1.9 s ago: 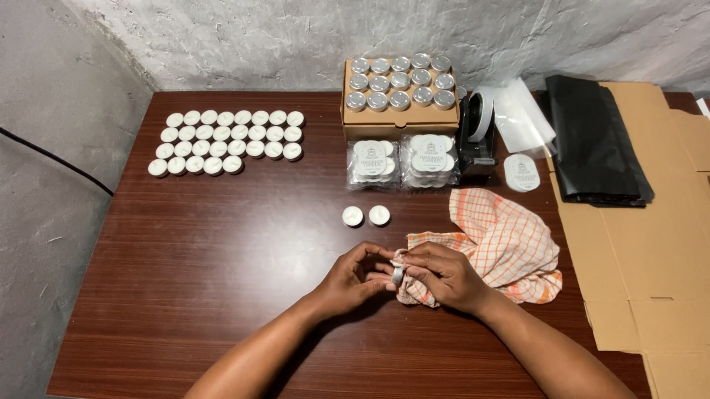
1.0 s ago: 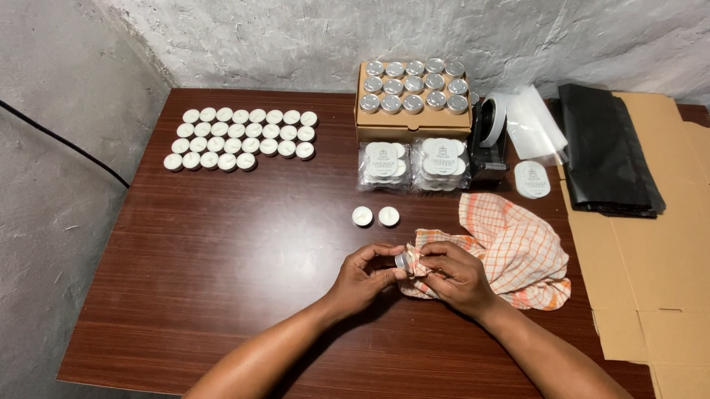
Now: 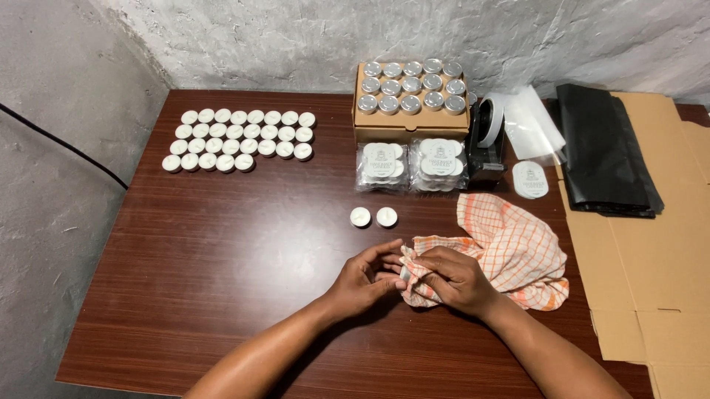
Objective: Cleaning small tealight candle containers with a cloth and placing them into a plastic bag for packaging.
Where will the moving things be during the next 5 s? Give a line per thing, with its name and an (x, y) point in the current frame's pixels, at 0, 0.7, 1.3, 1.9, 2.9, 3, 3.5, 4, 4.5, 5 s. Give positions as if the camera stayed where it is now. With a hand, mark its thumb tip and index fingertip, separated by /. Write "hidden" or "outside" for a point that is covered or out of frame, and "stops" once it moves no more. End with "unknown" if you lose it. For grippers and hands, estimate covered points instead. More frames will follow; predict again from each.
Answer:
left hand: (404, 284)/(398, 239) (399, 272)/(398, 250) (404, 276)/(397, 252) (402, 285)/(401, 244) (400, 275)/(393, 255) (400, 274)/(394, 255) (404, 282)/(406, 261) (399, 275)/(400, 238) (395, 269)/(395, 245) (401, 272)/(395, 253)
right hand: (418, 272)/(409, 258) (413, 275)/(412, 262) (415, 282)/(412, 273) (417, 276)/(412, 260) (411, 283)/(412, 276) (412, 283)/(413, 275) (415, 284)/(410, 274) (418, 273)/(411, 263) (413, 277)/(412, 266) (415, 285)/(411, 277)

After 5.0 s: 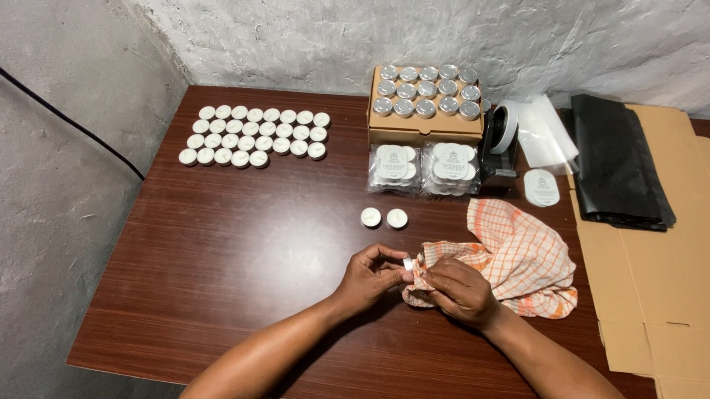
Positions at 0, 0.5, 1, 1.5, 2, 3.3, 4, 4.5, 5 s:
white tealight candle in metal cup: (408, 266) (412, 273) (412, 270) (409, 267) (410, 268) (345, 212) stops
left hand: (410, 272)/(405, 254) (415, 281)/(415, 259) (410, 278)/(406, 232) (411, 276)/(413, 252) (413, 282)/(409, 263) (351, 221)/(342, 199) (354, 227)/(340, 194) (279, 179)/(264, 164) (270, 163)/(253, 155)
right hand: (425, 285)/(421, 277) (423, 286)/(416, 273) (425, 278)/(423, 261) (420, 279)/(422, 264) (421, 289)/(425, 277) (431, 271)/(429, 256) stops

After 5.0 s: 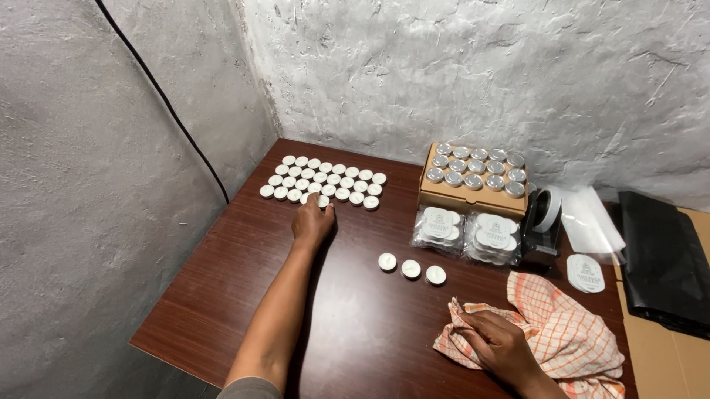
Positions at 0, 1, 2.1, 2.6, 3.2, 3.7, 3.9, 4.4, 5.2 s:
white tealight candle in metal cup: (322, 201) (354, 230) (429, 303) (430, 321) (435, 323) (442, 323) (441, 322) (438, 313) (435, 313)
orange and white checked cloth: (551, 338) (554, 342) (547, 333) stops
left hand: (329, 205)/(317, 197) (360, 237)/(350, 223) (428, 319)/(431, 294) (431, 329)/(439, 309) (435, 334)/(444, 311) (436, 333)/(432, 325) (436, 333)/(446, 318) (434, 322)/(441, 307) (435, 327)/(429, 310)
right hand: (459, 332)/(457, 316) (458, 331)/(455, 313) (460, 328)/(452, 316) (447, 336)/(440, 322) (453, 337)/(447, 325) (458, 328)/(452, 318) (455, 328)/(451, 315) (452, 331)/(452, 316) (453, 335)/(452, 323)

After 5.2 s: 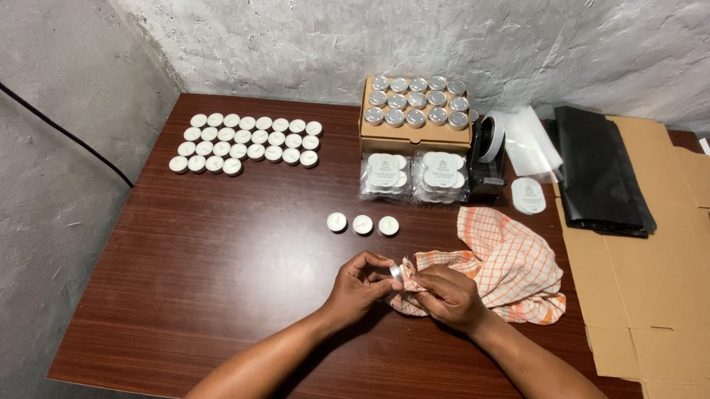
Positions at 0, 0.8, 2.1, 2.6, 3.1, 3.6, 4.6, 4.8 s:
left hand: (398, 285)/(389, 268) (399, 292)/(398, 266) (399, 291)/(405, 273) (399, 286)/(391, 269) (402, 289)/(399, 267) (406, 301)/(405, 273) (403, 292)/(400, 266) (400, 288)/(394, 264)

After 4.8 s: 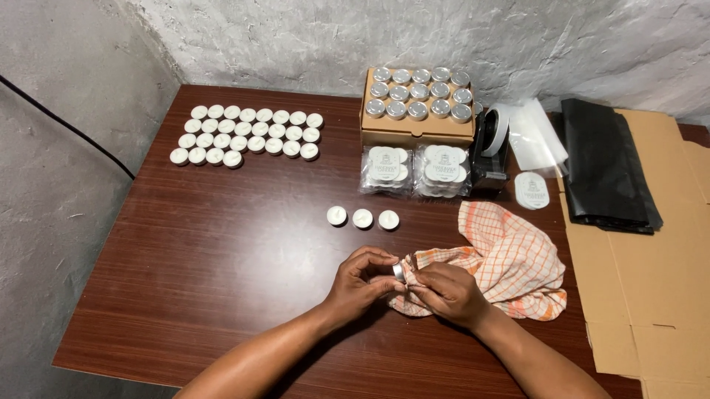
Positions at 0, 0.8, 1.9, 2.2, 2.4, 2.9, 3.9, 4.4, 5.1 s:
white tealight candle in metal cup: (398, 273) (402, 275) (401, 274) (399, 274) (399, 273) (402, 277) (401, 280) (400, 278) (343, 229)
orange and white checked cloth: (501, 262) (502, 264) (503, 267) (500, 271) (500, 272) (499, 274) (494, 274) (492, 273) (498, 279)
left hand: (400, 283)/(394, 259) (401, 290)/(402, 263) (399, 286)/(401, 261) (398, 284)/(397, 258) (401, 287)/(398, 258) (401, 291)/(403, 262) (400, 293)/(390, 242) (403, 291)/(399, 267) (349, 239)/(348, 216)
right hand: (413, 285)/(412, 281) (416, 293)/(410, 277) (411, 280)/(413, 283) (408, 287)/(409, 280) (414, 287)/(413, 281) (414, 293)/(414, 281) (416, 281)/(408, 264) (414, 277)/(406, 268) (416, 281)/(415, 269)

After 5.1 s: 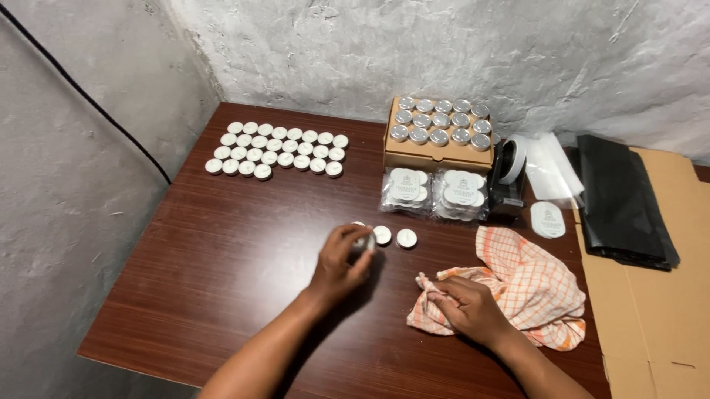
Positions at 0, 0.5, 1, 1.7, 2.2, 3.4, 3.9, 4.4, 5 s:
white tealight candle in metal cup: (365, 241) (325, 221) (323, 225) stops
orange and white checked cloth: (517, 288) (531, 291) (545, 294) (541, 301) stops
small clear plastic bag: hidden hidden hidden hidden (551, 174) (406, 258) (386, 292) (371, 284) (370, 288)
left hand: (369, 251)/(369, 229) (328, 233)/(323, 206) (329, 234)/(319, 210) (367, 265)/(362, 256) (360, 260)/(355, 251) (359, 244)/(361, 234) (369, 273)/(373, 265) (356, 269)/(362, 261) (361, 272)/(367, 263)
right hand: (431, 298)/(430, 286) (446, 281)/(461, 288) (467, 274)/(468, 263) (563, 215)/(567, 214) (586, 206)/(584, 208) (455, 228)/(450, 227) (407, 259)/(400, 256) (403, 278)/(410, 262) (395, 280)/(394, 279)

